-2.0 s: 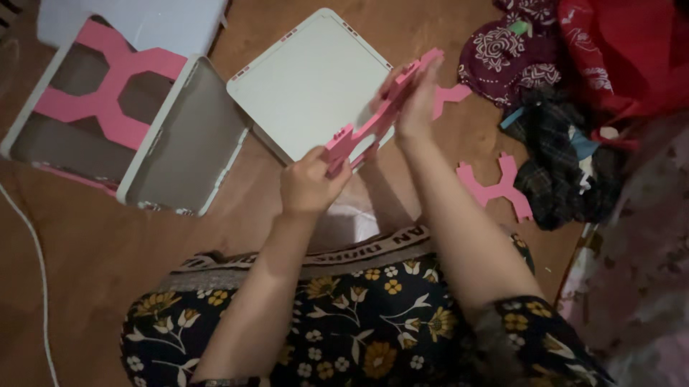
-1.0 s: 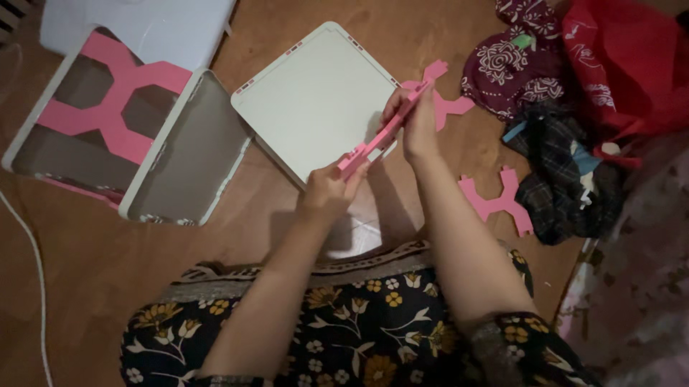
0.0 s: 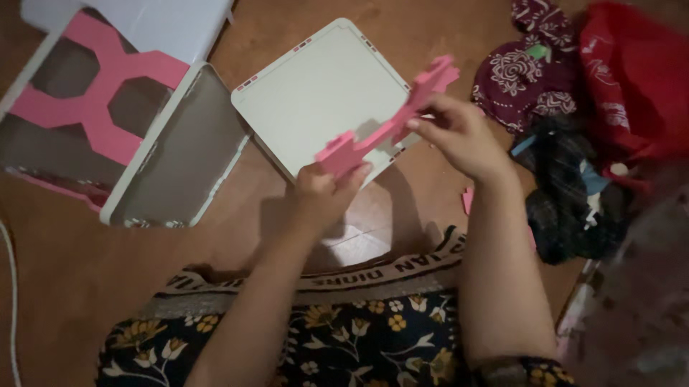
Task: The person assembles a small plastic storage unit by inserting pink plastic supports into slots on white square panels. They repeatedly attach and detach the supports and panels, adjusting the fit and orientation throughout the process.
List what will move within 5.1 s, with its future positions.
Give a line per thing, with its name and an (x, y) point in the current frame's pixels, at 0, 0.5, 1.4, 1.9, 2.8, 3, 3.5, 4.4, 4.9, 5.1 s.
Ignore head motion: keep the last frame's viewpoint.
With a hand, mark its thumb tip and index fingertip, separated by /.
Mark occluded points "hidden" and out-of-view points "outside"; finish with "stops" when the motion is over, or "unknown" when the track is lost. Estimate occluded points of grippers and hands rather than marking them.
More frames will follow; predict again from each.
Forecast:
pink X-shaped plastic support: (388, 129) (467, 38) (435, 58) (488, 34) (388, 80) (389, 80) (486, 45) (477, 44) (421, 84) (413, 89)
white square panel shelf section: (325, 99) (325, 99) (339, 112) (357, 127) (383, 129) (383, 130) (390, 127) (338, 144) (360, 148) (359, 150)
left hand: (366, 169)/(357, 149) (320, 138)/(304, 114) (288, 144)/(250, 113) (319, 175)/(299, 171) (330, 180)/(316, 174) (326, 179)/(317, 176) (320, 180)/(314, 178) (264, 164)/(258, 159) (283, 157)/(280, 153) (280, 153)/(258, 147)
right hand: (413, 125)/(409, 114) (481, 79)/(482, 74) (460, 87)/(456, 88) (480, 84)/(481, 71) (390, 125)/(393, 111) (393, 124)/(399, 119) (477, 88)/(483, 80) (490, 91)/(491, 73) (452, 103)/(451, 99) (444, 105)/(442, 102)

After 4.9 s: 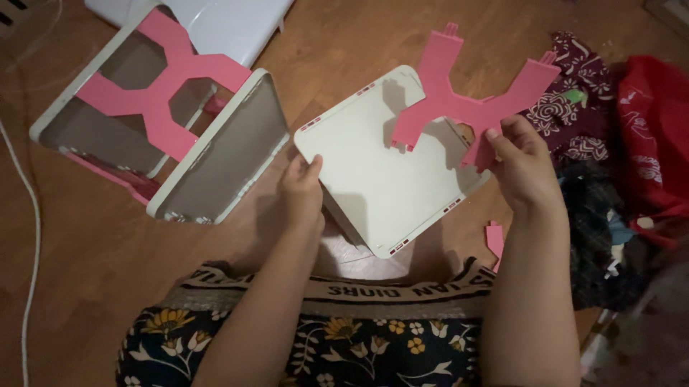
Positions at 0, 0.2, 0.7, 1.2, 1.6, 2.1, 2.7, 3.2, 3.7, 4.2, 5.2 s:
pink X-shaped plastic support: (463, 109) (455, 112) (426, 140) (414, 132) (408, 110) (350, 59) (353, 65) (351, 67) (350, 76) (346, 72) (342, 69)
left hand: (317, 159)/(313, 155) (315, 155)/(294, 147) (337, 146)/(367, 154) (357, 170)/(363, 148) (352, 146)/(345, 131) (311, 109)/(300, 97) (314, 112)/(303, 102) (313, 115)/(303, 105) (314, 115)/(305, 101) (313, 108)/(304, 113) (311, 112)/(304, 114)
right hand: (491, 131)/(490, 127) (483, 131)/(481, 128) (466, 146)/(460, 141) (509, 131)/(530, 96) (444, 105)/(457, 83) (382, 40)/(385, 12) (384, 45)/(388, 15) (384, 49)/(389, 16) (380, 62)/(389, 25) outside outside/(346, 36)

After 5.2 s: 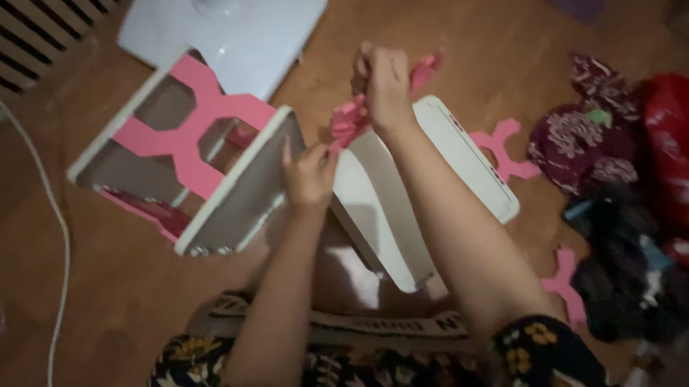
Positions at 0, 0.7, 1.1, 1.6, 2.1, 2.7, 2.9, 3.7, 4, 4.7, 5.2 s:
pink X-shaped plastic support: (366, 111) (358, 107) (389, 106) (406, 92) (417, 89) stops
pink X-shaped plastic support: (553, 285) (553, 285) (540, 284) (609, 233) (476, 219) (449, 220) (451, 216) (426, 231) (428, 234) (423, 238) (423, 241)
left hand: (336, 149)/(329, 151) (451, 259)/(444, 215) (407, 266)/(437, 246) (366, 216)/(364, 193) (406, 236)/(406, 204) (390, 229)/(387, 207) (403, 239)/(384, 204) (389, 226)/(396, 207) (389, 233)/(395, 217) (387, 244)/(390, 228) (387, 247)/(389, 233)
right hand: (369, 47)/(370, 83) (585, 223)/(572, 229) (505, 285)/(513, 282) (604, 228)/(623, 209) (528, 215)/(513, 187) (474, 226)/(482, 219) (469, 235)/(477, 218) (457, 238)/(458, 217) (457, 240)/(455, 219) (456, 242)/(454, 226) (455, 245)/(453, 229)

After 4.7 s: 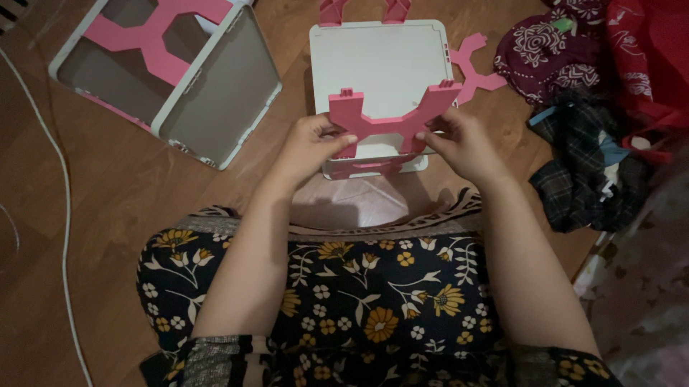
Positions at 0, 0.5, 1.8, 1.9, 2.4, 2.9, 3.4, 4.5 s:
pink X-shaped plastic support: (383, 126) (385, 130) (399, 113) (395, 119) (385, 105) (418, 88) (475, 57) (507, 41)
left hand: (353, 139)/(355, 125) (352, 142)/(355, 130) (354, 140)/(357, 128) (350, 139)/(354, 127) (362, 122)/(359, 115) (382, 100)/(382, 94) (386, 61)/(401, 74) (419, 154)/(437, 145)
right hand: (420, 135)/(418, 120) (420, 140)/(419, 125) (385, 49)/(382, 89) (395, 76)/(384, 116) (466, 131)/(478, 94) (479, 110)/(489, 54) (479, 88)/(495, 67) (498, 74)/(508, 74)

